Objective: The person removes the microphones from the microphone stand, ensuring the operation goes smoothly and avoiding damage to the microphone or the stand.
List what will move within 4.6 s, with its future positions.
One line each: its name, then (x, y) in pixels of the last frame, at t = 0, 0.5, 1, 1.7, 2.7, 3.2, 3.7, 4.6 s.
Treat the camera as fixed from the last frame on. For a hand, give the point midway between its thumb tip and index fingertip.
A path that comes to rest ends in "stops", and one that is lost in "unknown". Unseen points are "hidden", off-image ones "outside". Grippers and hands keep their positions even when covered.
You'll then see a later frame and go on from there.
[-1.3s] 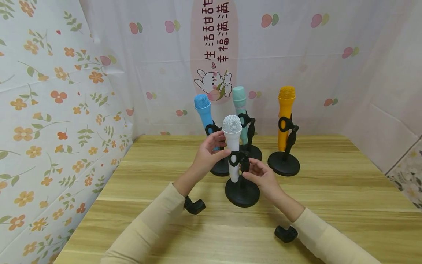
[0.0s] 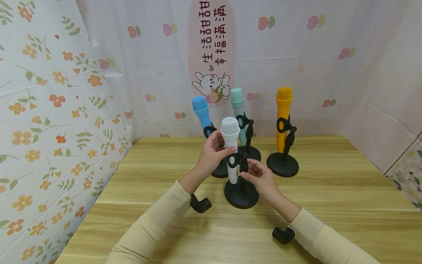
white microphone: (231, 148) (232, 148) (231, 148) (232, 149) (230, 146) (228, 145) (227, 144) (225, 142)
left hand: (234, 139) (234, 139) (234, 140) (233, 140) (231, 136) (229, 134) (228, 133) (225, 132)

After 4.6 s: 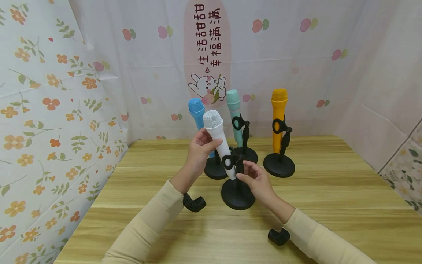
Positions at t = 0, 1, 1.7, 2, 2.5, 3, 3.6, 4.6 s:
white microphone: (221, 144) (216, 142) (208, 145) (207, 148) (204, 156) (199, 165) (188, 177) (165, 192)
black microphone stand: (239, 181) (239, 181) (238, 180) (238, 181) (239, 180) (238, 181) (230, 178) (213, 175)
left hand: (221, 133) (214, 131) (206, 131) (206, 134) (205, 139) (202, 147) (190, 157) (168, 170)
right hand: (241, 169) (241, 169) (241, 169) (242, 169) (242, 169) (242, 167) (233, 163) (214, 160)

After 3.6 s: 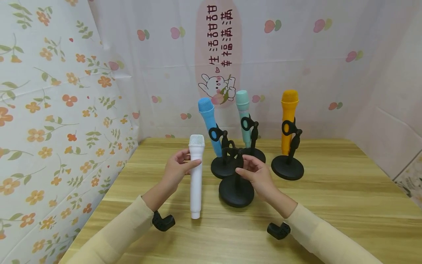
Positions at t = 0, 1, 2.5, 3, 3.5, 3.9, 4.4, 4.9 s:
white microphone: (196, 175) (174, 189) (145, 207) (142, 210) (139, 212) (139, 215) stops
black microphone stand: (237, 177) (220, 174) (189, 160) (185, 153) stops
left hand: (199, 156) (177, 168) (153, 186) (152, 189) (151, 192) (151, 194) stops
right hand: (241, 163) (222, 159) (188, 145) (183, 139) stops

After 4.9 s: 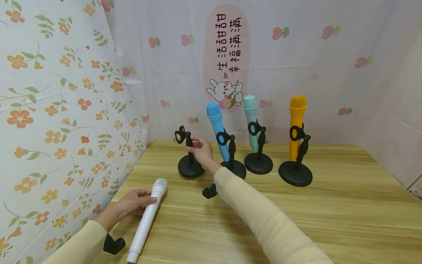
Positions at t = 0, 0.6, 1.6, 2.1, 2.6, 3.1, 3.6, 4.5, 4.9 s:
left hand: (158, 199) (158, 200) (158, 199) (158, 199) (157, 198) (155, 197) (153, 192) (161, 170) (171, 165)
right hand: (190, 142) (190, 143) (189, 144) (189, 145) (189, 143) (192, 144) (194, 146) (204, 155) (210, 158)

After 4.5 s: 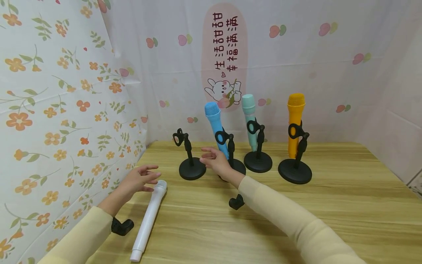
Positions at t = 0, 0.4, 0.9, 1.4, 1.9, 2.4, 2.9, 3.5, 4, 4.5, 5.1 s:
left hand: (161, 170) (170, 164) (186, 158) (199, 150) (206, 139) (211, 130) (213, 122) (215, 120) stops
right hand: (203, 154) (209, 157) (218, 159) (229, 158) (238, 153) (238, 149) (237, 144) stops

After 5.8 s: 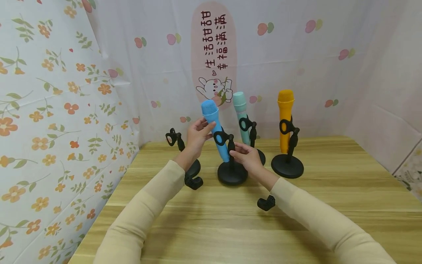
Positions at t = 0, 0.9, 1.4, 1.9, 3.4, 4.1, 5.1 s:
blue microphone: (217, 131) (225, 141) (229, 145) (231, 149) stops
black microphone stand: (231, 161) (240, 172) (243, 177) (245, 181) stops
left hand: (215, 119) (224, 128) (228, 133) (230, 136) (232, 141) stops
right hand: (234, 147) (243, 158) (248, 164) (249, 168) stops

